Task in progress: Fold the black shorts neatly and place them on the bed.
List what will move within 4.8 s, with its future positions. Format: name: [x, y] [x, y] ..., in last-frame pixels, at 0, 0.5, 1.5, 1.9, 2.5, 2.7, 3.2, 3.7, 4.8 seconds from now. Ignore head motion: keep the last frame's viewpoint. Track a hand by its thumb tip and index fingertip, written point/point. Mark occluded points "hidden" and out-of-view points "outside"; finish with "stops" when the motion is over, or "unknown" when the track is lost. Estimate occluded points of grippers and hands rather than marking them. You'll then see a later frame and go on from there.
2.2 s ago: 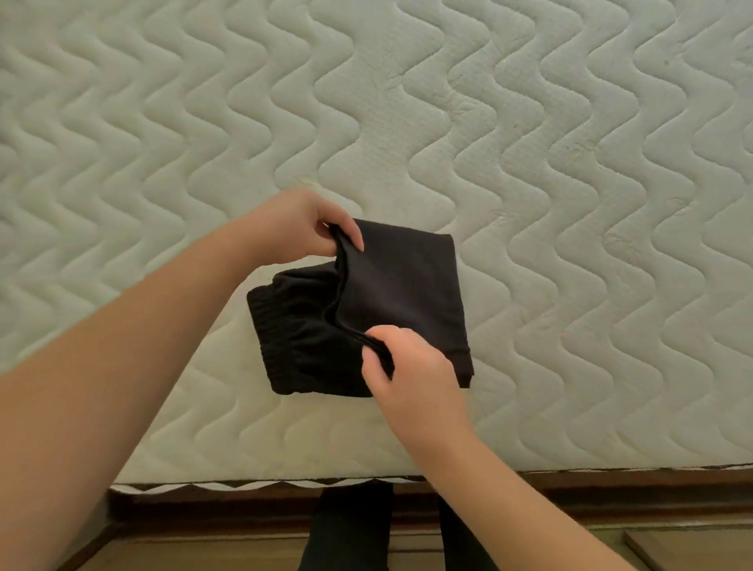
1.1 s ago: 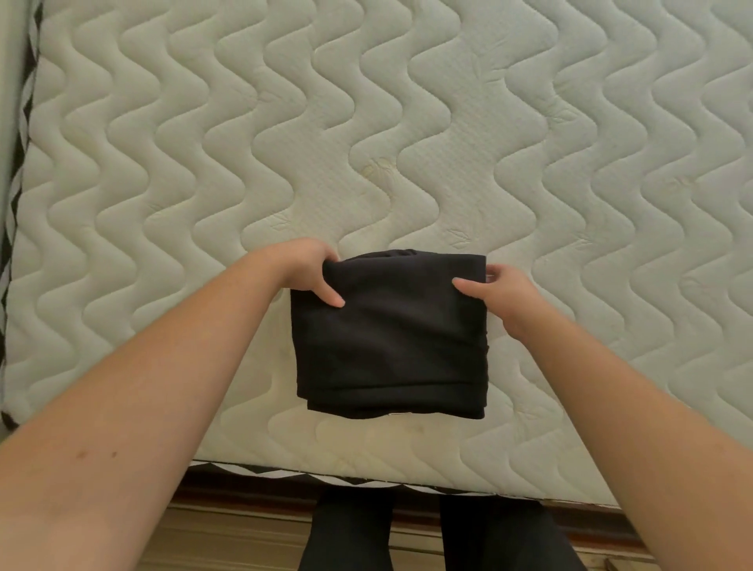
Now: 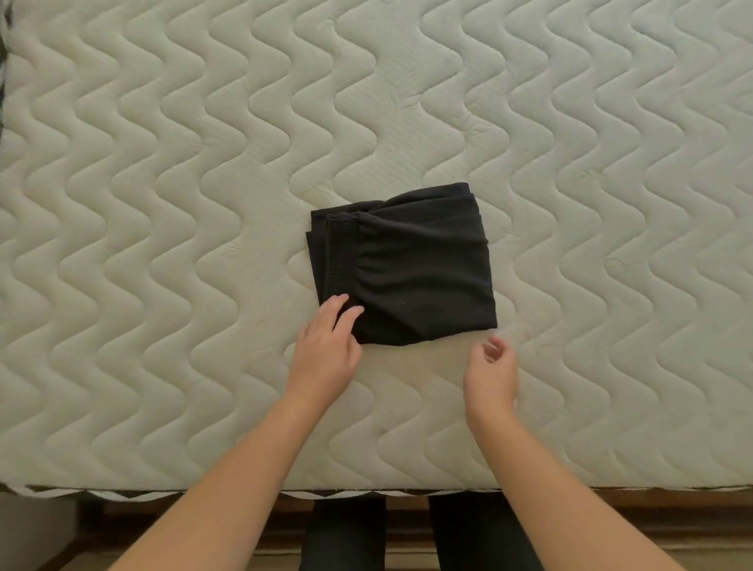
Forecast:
black shorts: [405, 266] [402, 263] [403, 272] [401, 267] [406, 270] [404, 268] [401, 269] [422, 278] hidden
left hand: [351, 339]/[357, 309] [345, 260]/[327, 258] [366, 225]/[344, 225] [361, 210]/[346, 187] [383, 247]/[366, 216] [371, 241]/[360, 212] [343, 254]/[322, 286] [380, 290]/[342, 255] unknown
right hand: [476, 347]/[485, 337] [418, 307]/[421, 302] [405, 217]/[416, 186] [435, 203]/[450, 173] [435, 234]/[447, 198] [442, 231]/[461, 192] [451, 251]/[469, 257] [475, 267]/[499, 233] unknown

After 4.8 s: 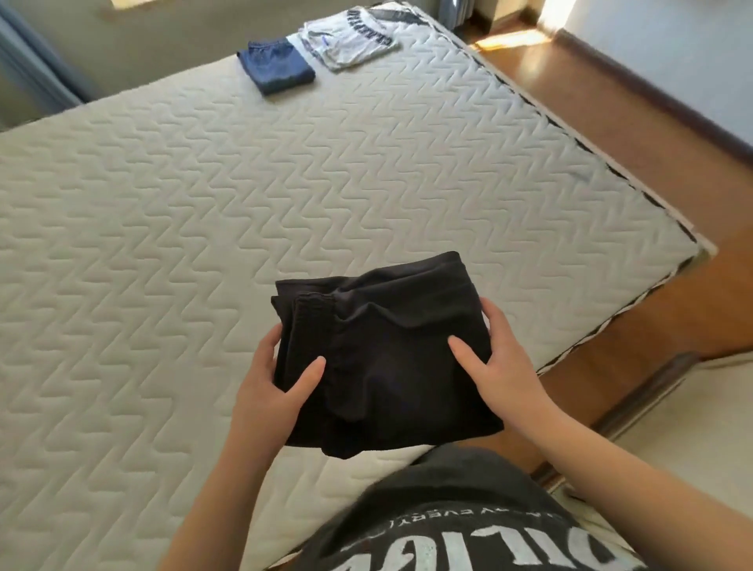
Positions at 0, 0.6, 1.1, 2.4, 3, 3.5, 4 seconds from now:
black shorts: [386, 356] [501, 407] [670, 399] outside outside outside outside
left hand: [324, 360]/[290, 324] [446, 366]/[435, 314] [635, 344]/[624, 292] outside outside outside outside
right hand: [449, 336]/[468, 294] [575, 422]/[621, 396] [745, 430]/outside outside outside outside outside

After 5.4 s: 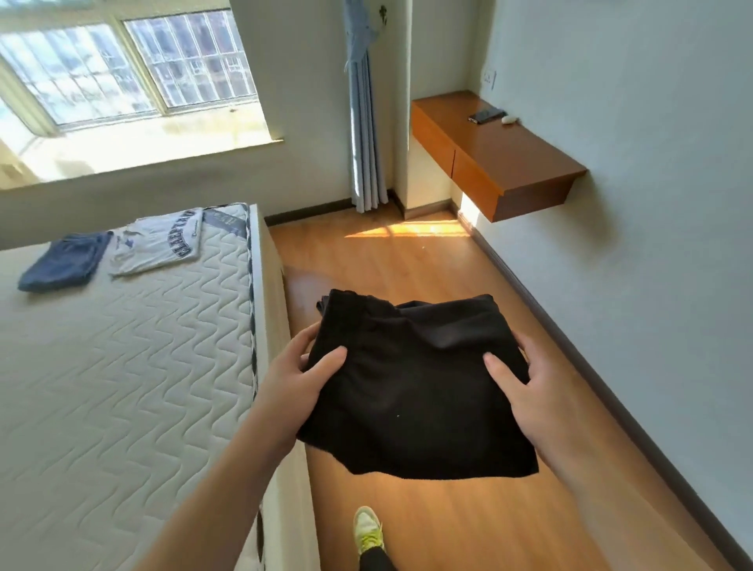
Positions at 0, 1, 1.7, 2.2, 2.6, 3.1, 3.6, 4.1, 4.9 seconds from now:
black shorts: [418, 389] [362, 123] [258, 86] [257, 75] [253, 69] [204, 70] [181, 75] [156, 75] [92, 101]
left hand: [345, 344]/[336, 321] [312, 94]/[306, 90] [213, 73]/[206, 71] [228, 60]/[216, 64] [225, 68]/[217, 60] [181, 67]/[169, 70] [161, 76]/[150, 77] [139, 73]/[128, 75] [75, 107]/[60, 103]
right hand: [486, 352]/[496, 326] [401, 98]/[407, 95] [284, 66]/[281, 57] [275, 60]/[274, 56] [266, 54]/[264, 50] [215, 57]/[210, 52] [187, 62]/[182, 60] [159, 67]/[152, 64] [91, 92]/[82, 89]

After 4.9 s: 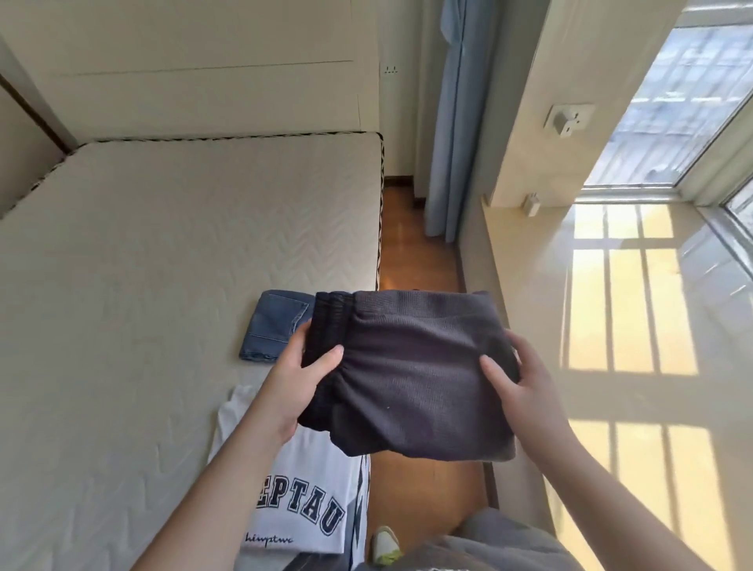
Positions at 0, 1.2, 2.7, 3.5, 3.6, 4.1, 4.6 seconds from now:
black shorts: [409, 374] [303, 290] [302, 324] stops
left hand: [342, 349]/[334, 320] [258, 283]/[246, 271] [272, 301]/[264, 305] [286, 309]/[280, 294] [290, 311]/[282, 297] [273, 312]/[267, 298] [281, 331]/[271, 321]
right hand: [481, 356]/[490, 330] [343, 263]/[352, 268] [329, 305]/[340, 307] [298, 313]/[300, 296] [300, 315]/[303, 298] [321, 311]/[333, 293] [292, 343]/[296, 323]

